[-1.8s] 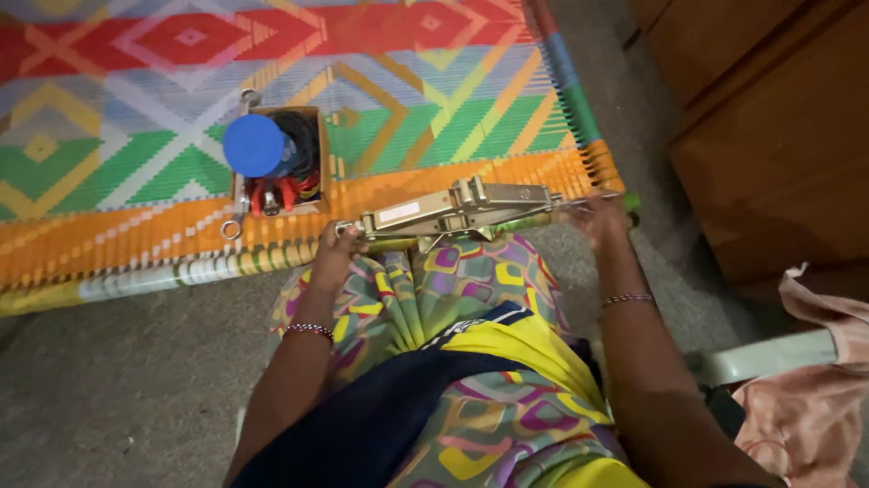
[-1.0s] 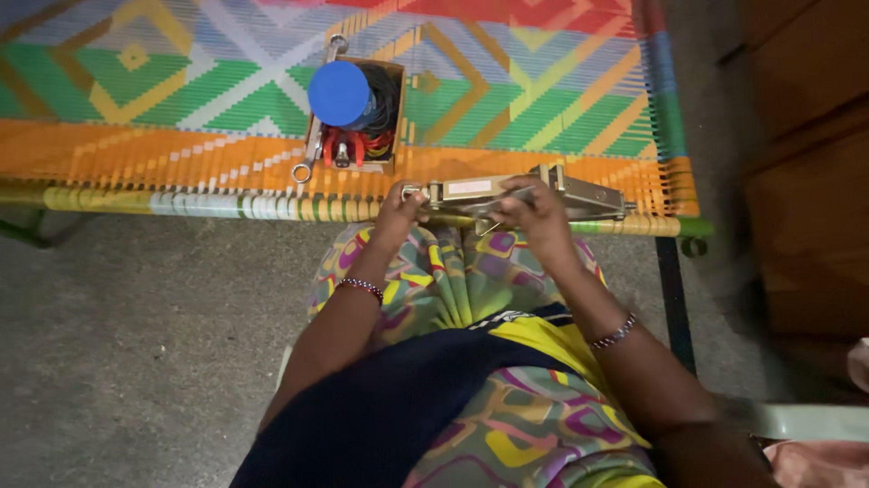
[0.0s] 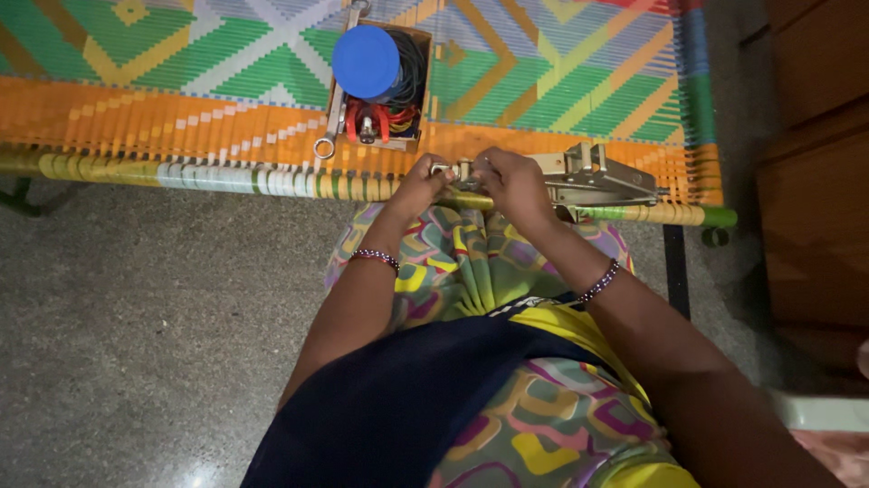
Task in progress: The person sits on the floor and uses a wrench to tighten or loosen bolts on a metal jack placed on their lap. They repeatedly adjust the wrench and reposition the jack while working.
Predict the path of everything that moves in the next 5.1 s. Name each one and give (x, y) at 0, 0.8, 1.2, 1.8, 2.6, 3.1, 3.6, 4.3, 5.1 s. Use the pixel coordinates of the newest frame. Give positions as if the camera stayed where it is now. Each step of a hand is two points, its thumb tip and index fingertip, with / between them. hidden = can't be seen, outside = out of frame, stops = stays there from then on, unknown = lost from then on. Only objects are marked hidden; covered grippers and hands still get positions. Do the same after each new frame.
flat silver wrench: (475, 176) (463, 175) (469, 176) (621, 172) (689, 199) (696, 188) (693, 201) (680, 198) (679, 186)
right hand: (477, 174)/(481, 165) (464, 173)/(464, 169) (475, 173)/(477, 170) (630, 169)/(645, 159) (710, 190)/(729, 183) (712, 186)/(726, 171) (703, 206)/(707, 198) (686, 193)/(698, 190) (673, 180)/(693, 177)

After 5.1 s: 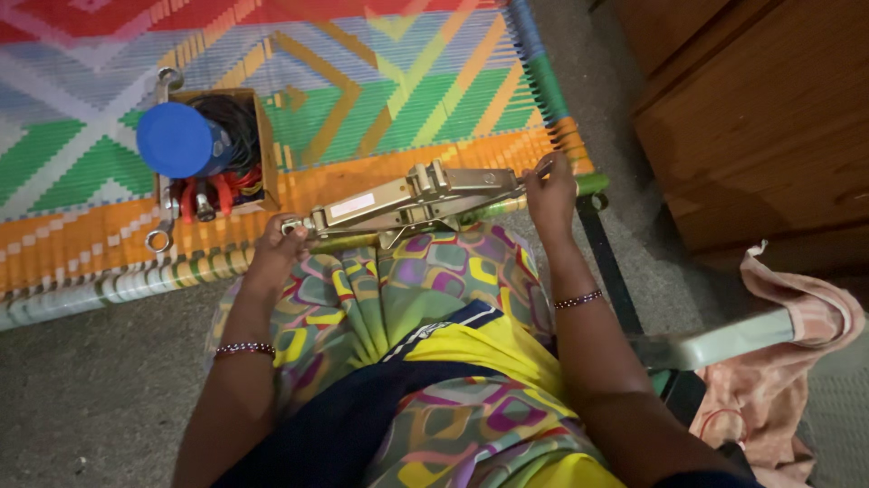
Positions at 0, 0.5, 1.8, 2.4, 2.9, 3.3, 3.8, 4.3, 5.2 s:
flat silver wrench: (534, 176) (538, 170) (536, 150) (523, 158) (509, 150) (510, 147) (532, 149) (546, 178) (549, 183)
right hand: (527, 171)/(542, 165) (532, 165)/(545, 161) (534, 140)/(545, 138) (516, 148)/(529, 146) (497, 151)/(507, 147) (501, 152)/(512, 148) (530, 143)/(535, 145) (545, 172)/(554, 169) (554, 175)/(558, 172)

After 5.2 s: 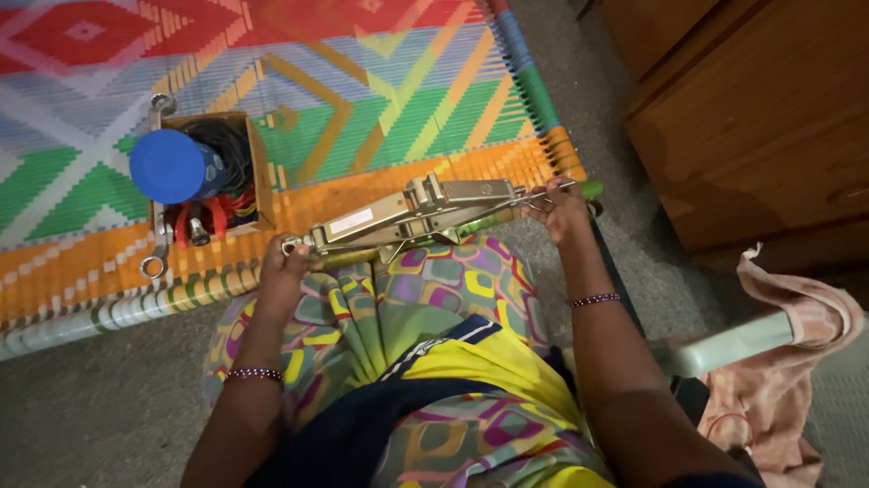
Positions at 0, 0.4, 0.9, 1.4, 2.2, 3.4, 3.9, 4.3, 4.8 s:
flat silver wrench: (545, 192) (544, 191) (540, 192) (545, 191) (553, 183) (323, 251) (325, 249) (315, 251) (331, 245)
right hand: (549, 184)/(553, 182) (544, 181)/(551, 182) (544, 184)/(546, 184) (545, 175)/(553, 172) (552, 170)/(562, 170) (328, 244)/(329, 237) (330, 241)/(333, 232) (324, 242)/(325, 237) (313, 260)/(295, 256)

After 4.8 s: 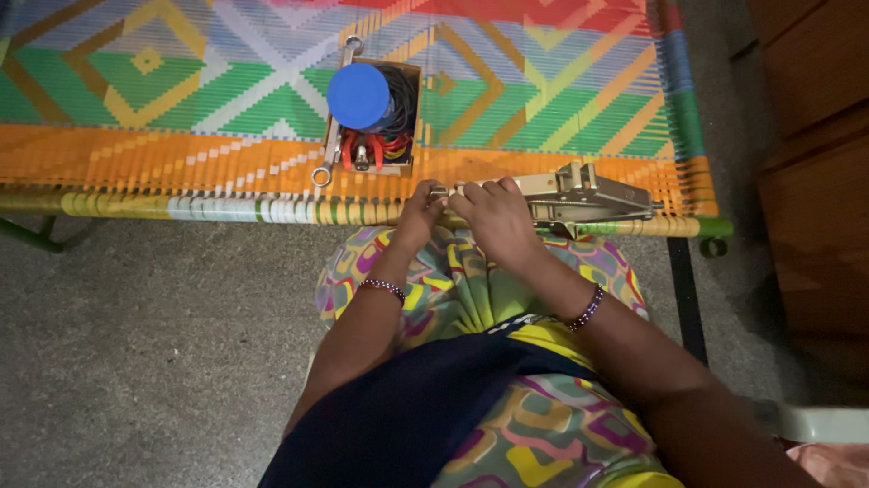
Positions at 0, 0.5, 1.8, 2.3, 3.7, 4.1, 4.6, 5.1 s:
flat silver wrench: (484, 205) (496, 204) (486, 205) hidden (491, 227) (495, 218) (489, 205) (486, 206)
right hand: (470, 213)/(457, 205) (512, 194)/(507, 188) (502, 201)/(501, 201) (505, 214)/(504, 209) (502, 228)/(507, 229) (519, 224)/(519, 222) (507, 204)/(513, 202) (504, 203)/(512, 203)

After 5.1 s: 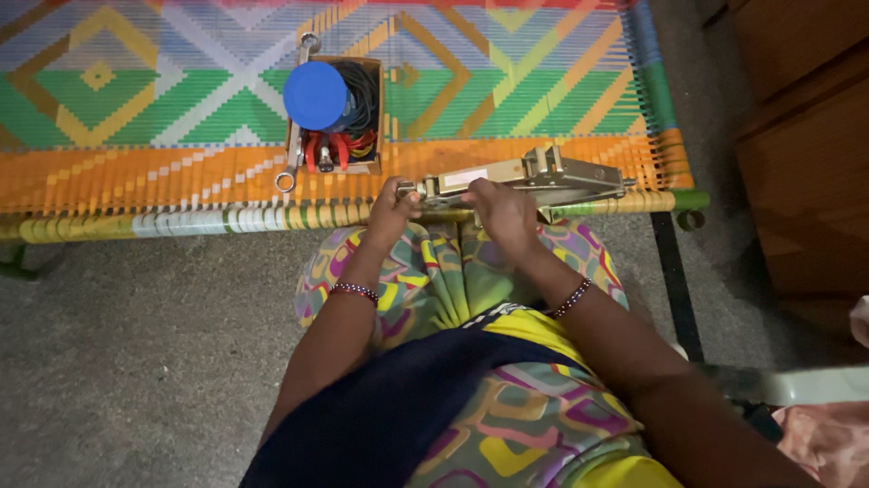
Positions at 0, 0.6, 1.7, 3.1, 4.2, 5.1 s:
flat silver wrench: (449, 199) (448, 199) (437, 170) (431, 175) (440, 171) (450, 137)
right hand: (467, 194)/(476, 194) (469, 189)/(474, 189) (448, 157)/(442, 155) (443, 170)/(438, 165) (442, 147)/(438, 144) (458, 120)/(450, 91)

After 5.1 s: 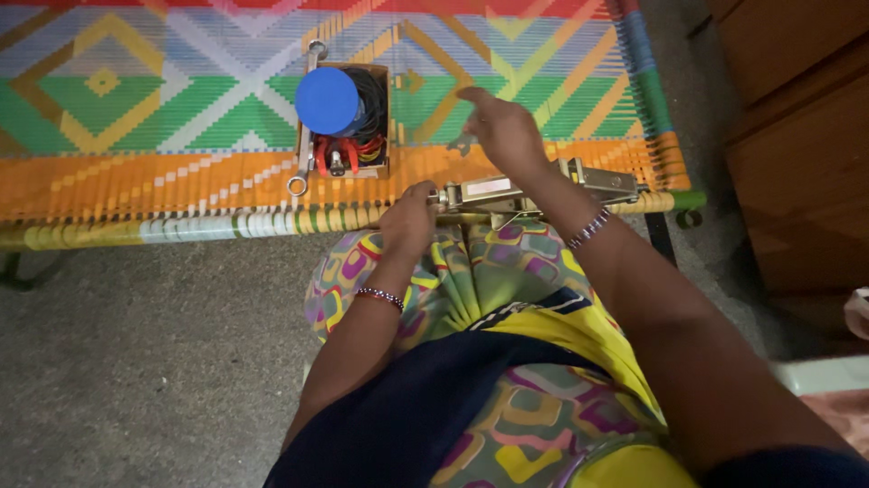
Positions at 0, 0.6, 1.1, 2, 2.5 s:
metal scissor jack: (540, 190) (538, 189) (526, 191) (519, 189) (520, 188)
flat silver wrench: (463, 140) (673, 164) (645, 191) (639, 182) (600, 186)
right hand: (471, 123)/(463, 94) (699, 157)/(696, 160) (674, 179)/(674, 178) (633, 169)/(646, 167) (623, 178)/(627, 171)

